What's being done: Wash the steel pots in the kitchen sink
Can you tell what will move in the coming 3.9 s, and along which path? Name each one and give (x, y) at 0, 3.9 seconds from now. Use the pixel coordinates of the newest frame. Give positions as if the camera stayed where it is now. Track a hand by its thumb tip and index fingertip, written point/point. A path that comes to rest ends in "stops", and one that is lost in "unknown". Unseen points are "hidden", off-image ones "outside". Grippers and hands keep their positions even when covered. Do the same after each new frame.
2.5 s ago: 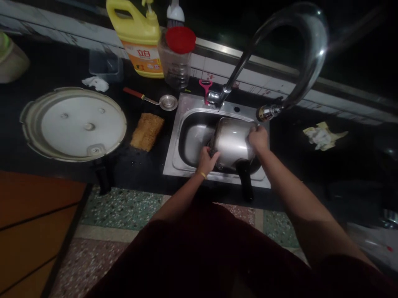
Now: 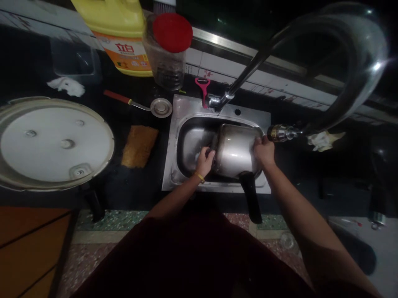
left hand: (214, 152)/(212, 151) (225, 125)/(225, 128)

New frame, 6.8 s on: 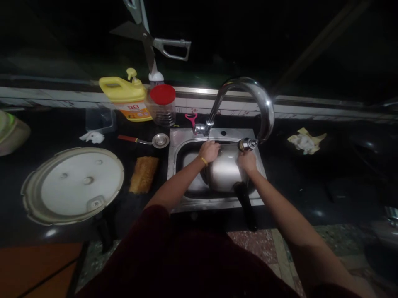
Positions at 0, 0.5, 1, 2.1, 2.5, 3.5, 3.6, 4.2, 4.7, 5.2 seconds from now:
steel wool scrubber: (221, 152) (221, 149) (217, 155) (210, 177) (211, 167) (223, 158) (218, 148) (210, 168) (218, 151) hidden
left hand: (218, 149)/(219, 148) (223, 152)/(224, 149) (220, 165)/(217, 153) (216, 174)/(213, 176) (213, 169)/(212, 172) (223, 160)/(220, 162) (223, 158)/(220, 160) (217, 166)/(213, 170) (222, 157)/(218, 159) (209, 133)/(207, 135)

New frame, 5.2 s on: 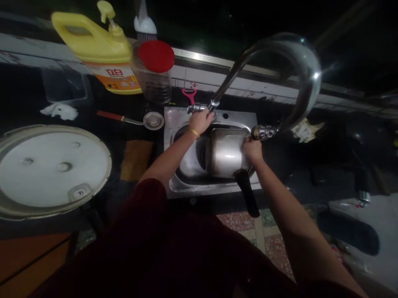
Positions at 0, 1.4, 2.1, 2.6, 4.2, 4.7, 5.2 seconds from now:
left hand: (212, 115)/(208, 118) (220, 131)/(226, 132) (210, 165)/(211, 152) (219, 171)/(230, 167) (238, 162)/(243, 149) unknown

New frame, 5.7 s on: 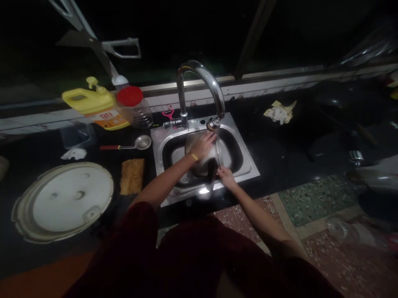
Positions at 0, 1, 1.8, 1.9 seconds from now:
left hand: (210, 143)/(215, 136) (210, 159)/(217, 152) (212, 152)/(218, 145) (215, 154)/(218, 145)
right hand: (216, 166)/(217, 170) (228, 142)/(224, 144) (234, 144)/(232, 149) (223, 138)/(225, 137)

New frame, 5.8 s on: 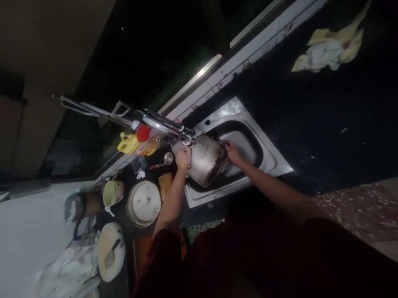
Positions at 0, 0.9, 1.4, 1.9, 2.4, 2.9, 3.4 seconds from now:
steel pressure cooker pot with black handle: (205, 161) (206, 162) (202, 164) (201, 165) (198, 168) stops
steel wool scrubber: (225, 147) (223, 147) (210, 148) (213, 149) (213, 147) (167, 164) (133, 149)
right hand: (223, 146)/(219, 142) (223, 144)/(217, 144) (212, 147)/(207, 146) (211, 147)/(209, 145) (207, 149)/(209, 143) (163, 158)/(162, 158) (133, 144)/(128, 145)

